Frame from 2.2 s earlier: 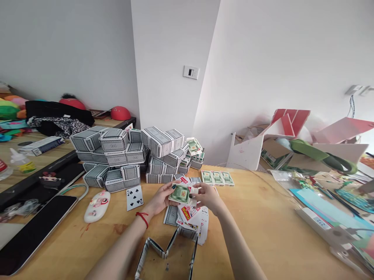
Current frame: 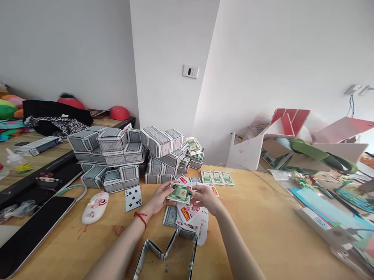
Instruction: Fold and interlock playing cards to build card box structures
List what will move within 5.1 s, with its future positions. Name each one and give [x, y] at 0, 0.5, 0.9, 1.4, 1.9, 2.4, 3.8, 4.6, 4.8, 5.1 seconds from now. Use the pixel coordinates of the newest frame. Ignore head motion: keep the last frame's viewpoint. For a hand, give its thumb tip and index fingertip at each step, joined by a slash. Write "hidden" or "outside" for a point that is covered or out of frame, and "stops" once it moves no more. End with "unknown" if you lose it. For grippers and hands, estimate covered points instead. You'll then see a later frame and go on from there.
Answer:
green folded card piece: [181, 194] [205, 168] [198, 139] [191, 143] stops
queen playing card with gray patterned back: hidden hidden hidden hidden hidden hidden [223, 198] [181, 190] [182, 195] [183, 197]
left hand: [176, 189]/[177, 181] [173, 186]/[177, 182] [174, 187]/[177, 184] [174, 188]/[178, 185] [173, 192]/[177, 188] [179, 207]/[182, 198] [169, 188]/[170, 186] [171, 189]/[171, 186] [174, 191]/[173, 185] [175, 192]/[176, 185]
right hand: [189, 194]/[188, 193] [211, 172]/[211, 169] [202, 143]/[204, 139] [201, 143]/[202, 141] [203, 191]/[202, 194] [210, 201]/[206, 187] [228, 195]/[225, 194] [194, 196]/[196, 191] [184, 200]/[186, 189] [184, 204]/[183, 200]

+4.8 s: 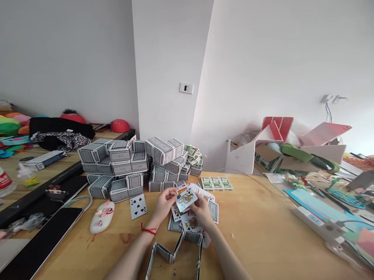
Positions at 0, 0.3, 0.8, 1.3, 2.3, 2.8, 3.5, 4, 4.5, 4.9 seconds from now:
left hand: [178, 196]/[177, 191] [179, 196]/[179, 191] [182, 199]/[178, 201] [183, 201]/[177, 204] [182, 200]/[184, 198] [185, 200]/[186, 199] [179, 196]/[177, 201] [185, 202]/[182, 208] [179, 197]/[178, 201] [181, 198]/[180, 203]
right hand: [187, 203]/[189, 193] [188, 207]/[187, 204] [192, 199]/[192, 206] [191, 200]/[190, 206] [191, 201]/[190, 206] [190, 201]/[189, 207] [185, 202]/[188, 212] [187, 202]/[191, 210] [189, 204]/[189, 207] [183, 207]/[189, 210]

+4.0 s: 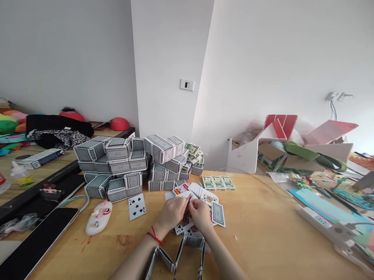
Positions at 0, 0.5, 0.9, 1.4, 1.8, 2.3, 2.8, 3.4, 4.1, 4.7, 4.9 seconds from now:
queen playing card with gray patterned back: [188, 204] [185, 203] [185, 205] [185, 208] [187, 213] [186, 209] stops
left hand: [185, 202]/[183, 208] [180, 197]/[179, 202] [181, 198]/[180, 203] [184, 200]/[183, 205] [186, 203]/[183, 209] [184, 200]/[184, 206] [183, 199]/[185, 197] [183, 198]/[183, 197] [185, 202]/[187, 196] [183, 199]/[184, 197] [183, 198]/[183, 196]
right hand: [188, 202]/[192, 211] [190, 205]/[190, 207] [184, 207]/[190, 211] [192, 208]/[194, 215] [190, 212]/[197, 220] [192, 199]/[196, 210] [192, 201]/[188, 196] [193, 200]/[188, 198] [195, 196]/[190, 200] [192, 201]/[192, 204] [193, 201]/[193, 205]

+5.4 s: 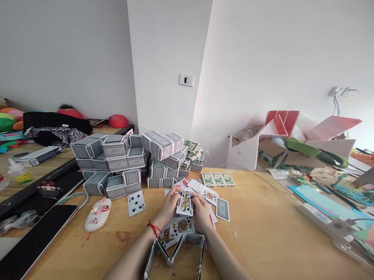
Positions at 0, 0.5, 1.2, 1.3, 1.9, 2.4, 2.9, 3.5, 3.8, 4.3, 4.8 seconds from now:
queen playing card with gray patterned back: [185, 204] [185, 208] [184, 209] [184, 209] [185, 195] [184, 200] [186, 199] [185, 199] [185, 201] [185, 204] [185, 204]
right hand: [191, 199]/[188, 195] [190, 195]/[189, 202] [188, 197]/[187, 203] [189, 196]/[188, 203] [192, 195]/[191, 198] [191, 195]/[190, 202] [193, 194]/[191, 196] [191, 198]/[191, 196] [190, 198]/[191, 197] [187, 197]/[187, 203] [189, 196]/[188, 203]

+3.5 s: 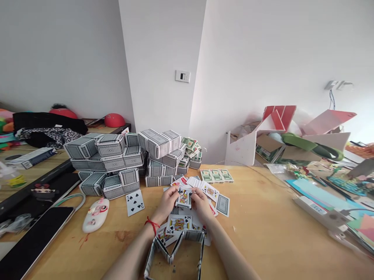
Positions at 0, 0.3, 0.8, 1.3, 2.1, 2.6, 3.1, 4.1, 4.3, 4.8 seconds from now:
queen playing card with gray patterned back: [183, 197] [183, 198] [184, 202] [184, 202] [185, 197] [187, 194] [191, 196] [191, 193] [189, 195] [188, 196]
left hand: [181, 194]/[182, 195] [179, 194]/[181, 194] [180, 195]/[183, 195] [185, 193]/[184, 196] [181, 192]/[185, 187] [180, 191]/[182, 188] [184, 195]/[185, 194] [188, 203]/[185, 203] [186, 204]/[186, 204] [185, 205]/[186, 206]

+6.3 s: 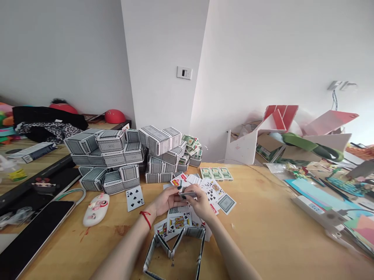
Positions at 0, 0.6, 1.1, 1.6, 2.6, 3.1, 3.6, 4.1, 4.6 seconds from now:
left hand: [180, 189]/[183, 189] [181, 194]/[185, 191] [185, 199]/[181, 200] [189, 201]/[186, 193] [184, 202]/[187, 198] [184, 202]/[187, 200] [183, 198]/[186, 193] [183, 196]/[186, 192] [180, 189]/[181, 184]
right hand: [186, 196]/[184, 196] [187, 196]/[186, 193] [188, 193]/[190, 183] [190, 194]/[189, 181] [191, 189]/[189, 196] [190, 190]/[189, 195] [191, 191]/[186, 192] [192, 192]/[189, 191] [184, 193]/[186, 197]

